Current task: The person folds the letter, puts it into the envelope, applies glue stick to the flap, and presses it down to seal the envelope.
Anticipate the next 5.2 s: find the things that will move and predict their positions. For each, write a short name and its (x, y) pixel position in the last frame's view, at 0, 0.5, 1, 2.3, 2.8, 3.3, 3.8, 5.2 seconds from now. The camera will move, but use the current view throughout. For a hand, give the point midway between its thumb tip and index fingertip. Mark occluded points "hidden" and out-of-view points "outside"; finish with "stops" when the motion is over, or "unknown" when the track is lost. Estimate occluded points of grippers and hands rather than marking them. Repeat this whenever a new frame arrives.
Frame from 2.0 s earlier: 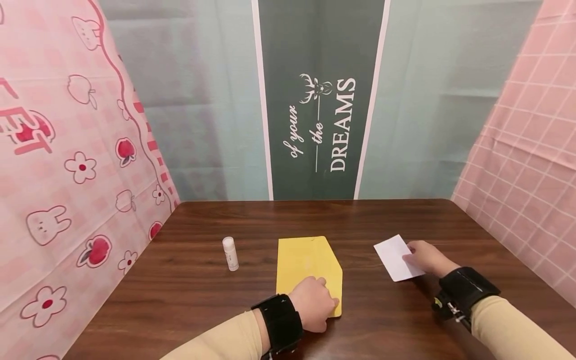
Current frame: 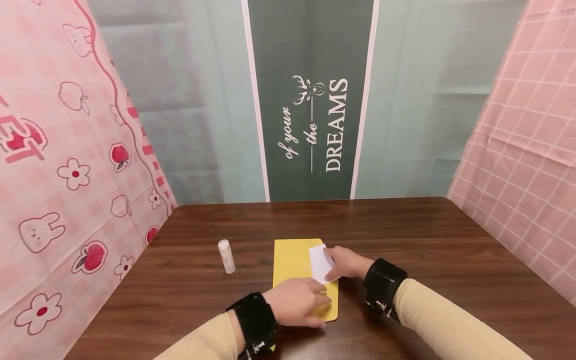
folded white letter: (321, 264) (320, 267) (334, 271) (332, 272) (330, 274) hidden hidden hidden
yellow envelope: (303, 276) (304, 282) (316, 284) stops
left hand: (328, 315) (283, 292) (293, 292) stops
right hand: (331, 268) (332, 270) (345, 268) (340, 275) (334, 274) (330, 274) stops

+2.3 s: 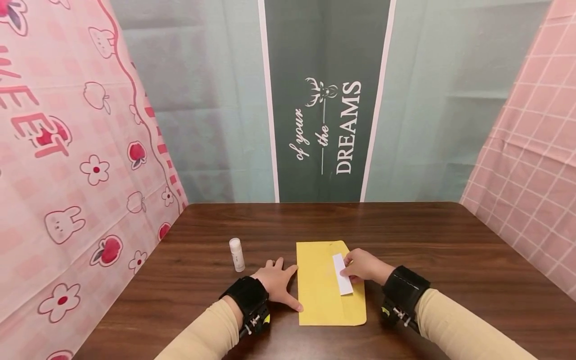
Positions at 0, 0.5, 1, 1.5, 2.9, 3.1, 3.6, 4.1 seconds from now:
right hand: (350, 277) (345, 276) (340, 276) (339, 277) (338, 274) (337, 273) stops

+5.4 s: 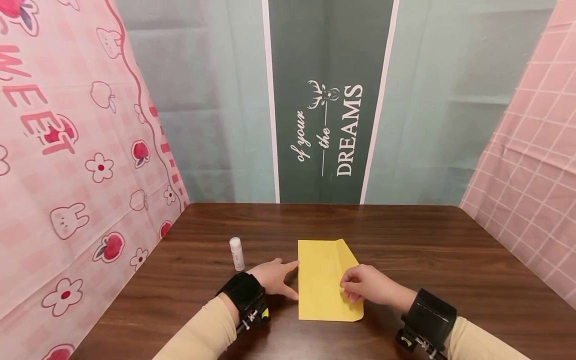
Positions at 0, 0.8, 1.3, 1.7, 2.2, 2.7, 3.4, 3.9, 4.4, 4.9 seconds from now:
white glue stick: (238, 255) (238, 257) (293, 262) (309, 270) (309, 277) (330, 274) (326, 276) (317, 258) stops
translucent glue stick cap: (235, 242) hidden hidden hidden hidden (253, 264) (235, 266) (234, 271) stops
left hand: (305, 283) (243, 248) (289, 263) (305, 273) (301, 279) (261, 267) (242, 270) (316, 260) (324, 251) (326, 255)
right hand: (348, 293) (343, 297) (319, 273) (318, 279) (320, 286) (340, 282) (334, 285) (324, 270) (328, 274) (326, 274)

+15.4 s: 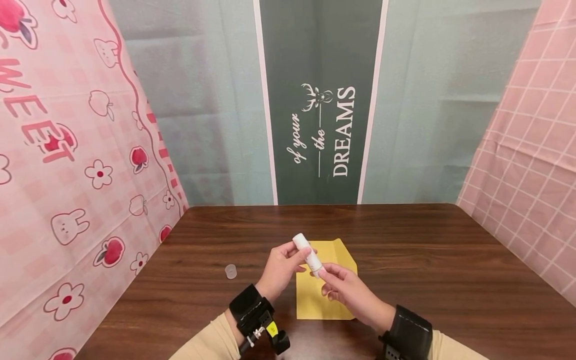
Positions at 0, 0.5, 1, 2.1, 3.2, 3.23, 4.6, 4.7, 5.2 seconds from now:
white glue stick: (308, 254) (309, 256) (308, 255) (311, 256) (341, 256) (342, 256) (324, 254) (326, 262) (326, 247)
left hand: (318, 251) (319, 251) (319, 251) (320, 251) (326, 287) stops
right hand: (322, 274) (325, 271) (326, 270) (324, 274) (347, 254) (346, 254) (328, 255) (330, 263) (329, 249)

